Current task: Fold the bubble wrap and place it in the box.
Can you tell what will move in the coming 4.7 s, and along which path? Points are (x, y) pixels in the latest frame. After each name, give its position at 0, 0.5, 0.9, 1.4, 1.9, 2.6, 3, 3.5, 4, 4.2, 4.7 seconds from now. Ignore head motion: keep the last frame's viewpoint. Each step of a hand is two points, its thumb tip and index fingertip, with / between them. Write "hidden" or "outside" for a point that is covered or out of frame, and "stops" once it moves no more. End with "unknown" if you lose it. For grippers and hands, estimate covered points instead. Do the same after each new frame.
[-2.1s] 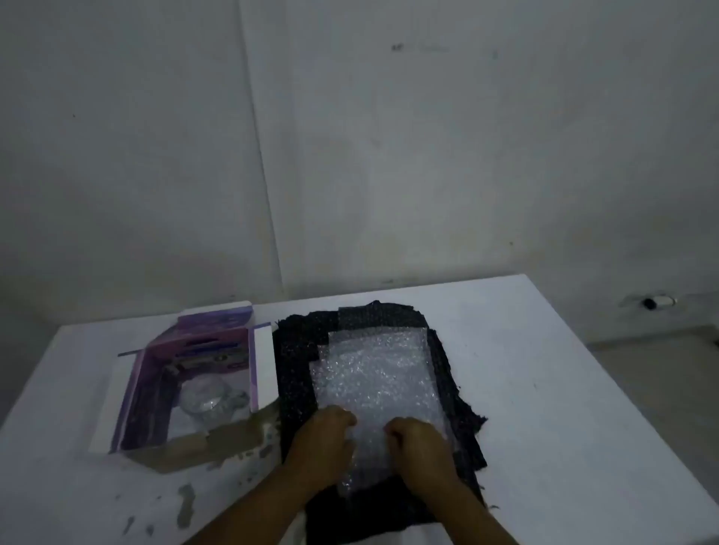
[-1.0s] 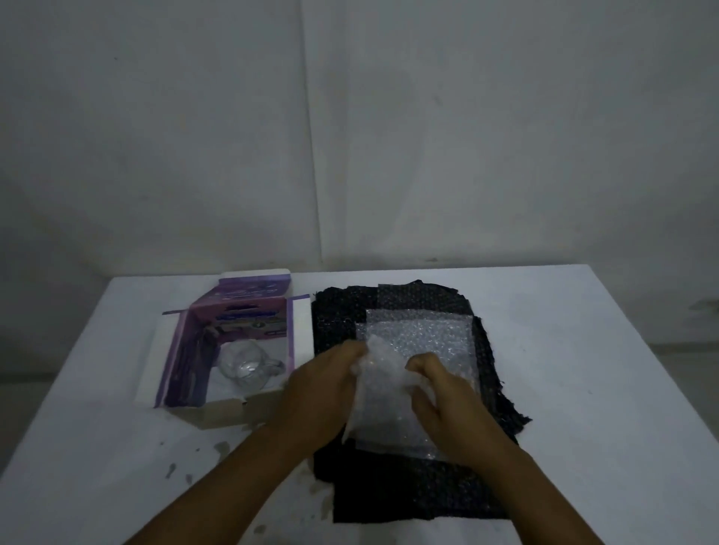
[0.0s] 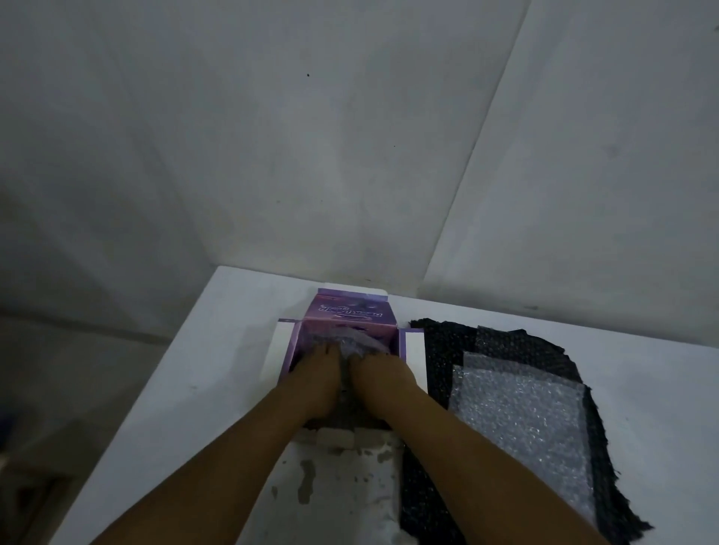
clear bubble wrap sheet: (346, 351) (345, 352) (390, 376) (390, 376) (390, 376) (390, 376) hidden hidden hidden hidden hidden
clear bubble wrap sheet: (522, 433) (522, 433) (522, 433) (513, 442) (506, 461) (407, 403) (331, 364) (314, 373) (323, 369) (320, 383) (320, 383)
clear bubble wrap sheet: hidden hidden hidden hidden (531, 428) (531, 428) (531, 428) (531, 428) (531, 428) (531, 428) (524, 447)
left hand: (338, 373)/(335, 347) (334, 379)/(333, 363) (371, 356)/(373, 360) (485, 484)/(497, 467) (503, 478)/(497, 457) (401, 396)/(393, 380) (319, 400)/(318, 381) (322, 431)/(317, 424) (329, 407)/(328, 398) (403, 404)/(399, 404) (498, 490)/(503, 481)
right hand: (360, 377)/(363, 370) (362, 360)/(362, 359) (425, 395)/(418, 377) (516, 491)/(528, 446) (523, 502)/(528, 482) (454, 404)/(425, 394) (346, 352)/(337, 348) (320, 367)/(315, 367) (331, 349)/(328, 347) (416, 362)/(411, 356) (525, 487)/(532, 445)

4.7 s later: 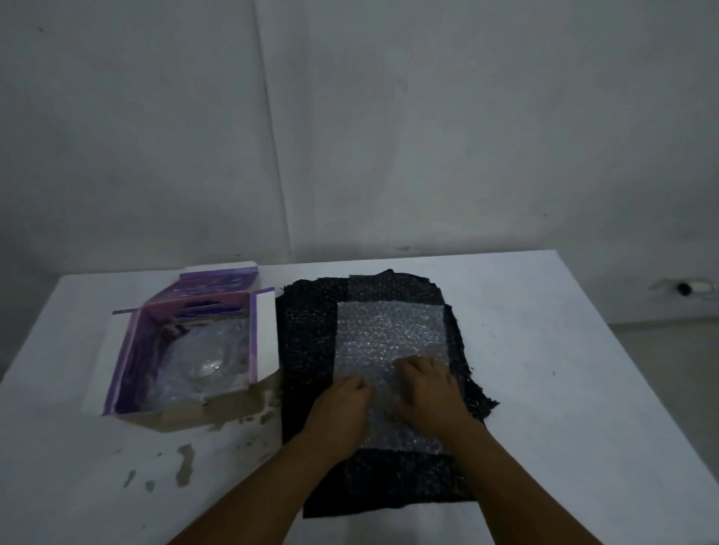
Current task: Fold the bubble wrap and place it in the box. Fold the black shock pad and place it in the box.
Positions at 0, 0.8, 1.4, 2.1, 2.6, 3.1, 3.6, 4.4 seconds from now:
clear bubble wrap sheet: (389, 371) (378, 372) (199, 356) (201, 369) (190, 386) stops
black shock pad: (391, 289) (391, 289) (391, 289) (391, 289) (391, 289) (399, 366) (393, 373) (328, 389)
left hand: (364, 414)/(370, 405) (360, 391)/(371, 386) (180, 354)/(183, 312) (181, 395)/(189, 388) (194, 360)/(209, 354) (369, 433)/(369, 422) (381, 419)/(389, 352) (273, 381)/(314, 353)
right hand: (390, 404)/(398, 367) (379, 400)/(375, 374) (228, 323)/(198, 321) (229, 383)/(229, 382) (240, 361)/(218, 354) (400, 398)/(390, 386) (402, 413)/(398, 399) (353, 389)/(333, 357)

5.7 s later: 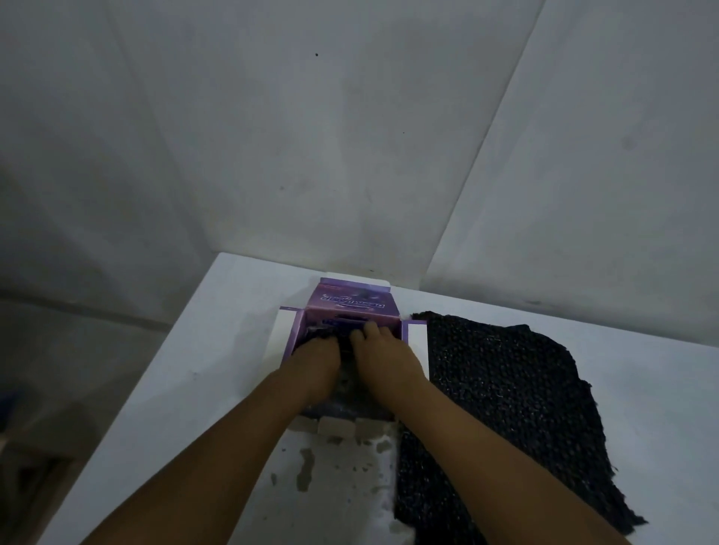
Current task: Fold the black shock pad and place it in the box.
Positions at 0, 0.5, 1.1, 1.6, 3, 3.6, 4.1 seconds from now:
black shock pad: (346, 346) (374, 350) (343, 341) stops
black shock pad: (511, 410) (511, 410) (513, 446) (504, 444) (489, 431) (350, 346) (348, 391)
left hand: (336, 371)/(343, 351) (362, 357)/(367, 342) (502, 490)/(503, 443) (490, 478)/(489, 413) (466, 421)/(487, 402) (317, 365)/(331, 323) (307, 401)/(328, 402)
right hand: (362, 352)/(357, 338) (396, 367)/(389, 349) (516, 476)/(529, 429) (521, 488)/(516, 476) (542, 442)/(529, 419) (398, 346)/(376, 316) (386, 391)/(377, 393)

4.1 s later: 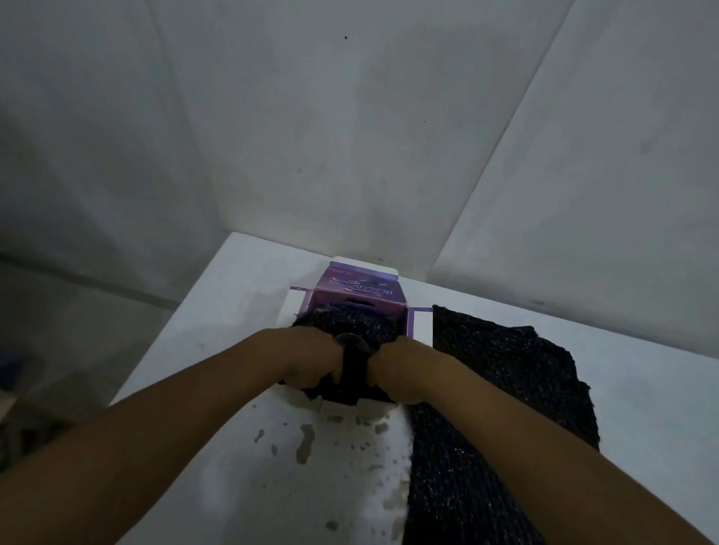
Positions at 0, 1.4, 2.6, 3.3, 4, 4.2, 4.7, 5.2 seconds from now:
black shock pad: (351, 373) (311, 358) (311, 358) (311, 358) hidden hidden hidden hidden
black shock pad: (506, 416) (506, 416) (487, 455) (495, 466) (381, 320) (369, 316) (356, 336) (348, 349)
left hand: (312, 377)/(332, 381) (399, 363)/(406, 359) (465, 475)/(470, 447) (460, 474)/(452, 454) (358, 319)/(341, 277) (349, 337)/(349, 301) (340, 354)/(343, 308) (331, 358)/(331, 348)
right hand: (389, 373)/(380, 375) (439, 377)/(427, 363) (498, 500)/(499, 478) (525, 491)/(517, 474) (421, 333)/(430, 317) (397, 335)/(394, 324) (369, 358)/(376, 346) (375, 357)/(372, 354)

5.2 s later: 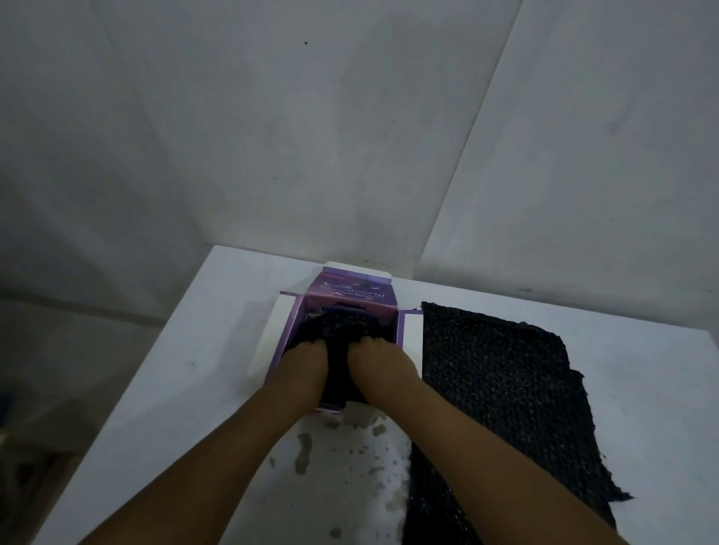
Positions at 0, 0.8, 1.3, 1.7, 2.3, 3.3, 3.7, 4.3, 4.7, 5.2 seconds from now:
black shock pad: (506, 405) (497, 439) (490, 449) (484, 456) (487, 459) (344, 322) (345, 344) (338, 345) (320, 345) (320, 345)
black shock pad: hidden hidden hidden hidden (505, 406) (505, 406) (505, 406) (505, 406) (505, 406) (494, 423)
left hand: (321, 365)/(322, 354) (478, 458)/(482, 450) (470, 477)/(486, 417) (442, 486)/(459, 482) (453, 451)/(472, 435) (320, 346)/(319, 324) (318, 380)/(328, 318) (325, 374)/(334, 343) (385, 349)/(394, 338) (480, 468)/(481, 445)
right hand: (366, 359)/(362, 357) (508, 455)/(503, 447) (506, 496)/(500, 493) (499, 517)/(511, 428) (527, 491)/(527, 479) (373, 348)/(373, 351) (366, 357)/(366, 349) (352, 351)/(349, 312) (431, 359)/(427, 345) (514, 466)/(511, 439)

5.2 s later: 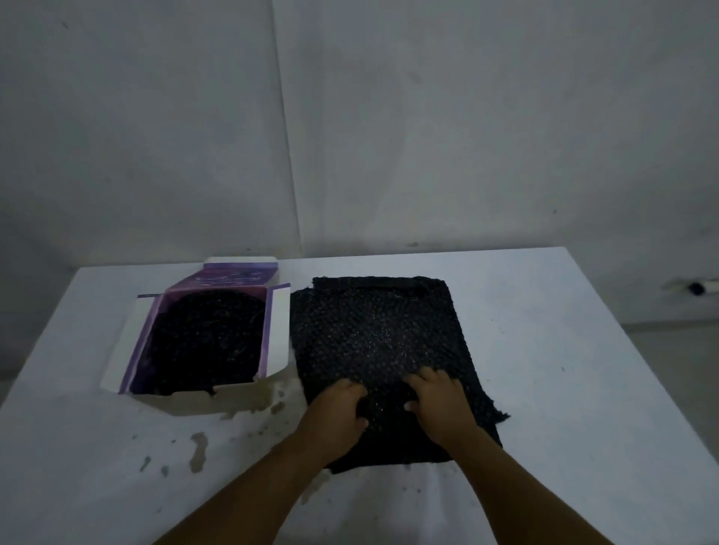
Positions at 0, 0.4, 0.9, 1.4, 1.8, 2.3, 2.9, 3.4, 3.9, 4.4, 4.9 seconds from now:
black shock pad: (384, 371) (381, 384) (373, 394) (310, 372) (227, 327) (232, 340) (260, 337) (249, 338) (203, 335) stops
black shock pad: hidden (394, 372) (394, 372) (394, 372) (394, 372) (394, 372) (394, 372) (394, 372) (394, 372) (387, 368) (387, 393)
left hand: (368, 414)/(369, 393) (369, 425)/(359, 363) (348, 404)/(370, 386) (250, 368)/(260, 350) (144, 292)/(165, 269) (231, 290)/(230, 288) (247, 313)/(250, 317) (225, 338)/(241, 326) (252, 327)/(263, 315) (370, 429)/(370, 380) (367, 432)/(368, 347)
right hand: (406, 404)/(403, 381) (389, 427)/(392, 416) (393, 409)/(384, 376) (320, 375)/(309, 357) (239, 320)/(219, 297) (201, 381)/(206, 398) (213, 368)/(227, 372) (169, 374)/(213, 399) (276, 365)/(277, 371) (396, 402)/(404, 359) (391, 428)/(387, 414)

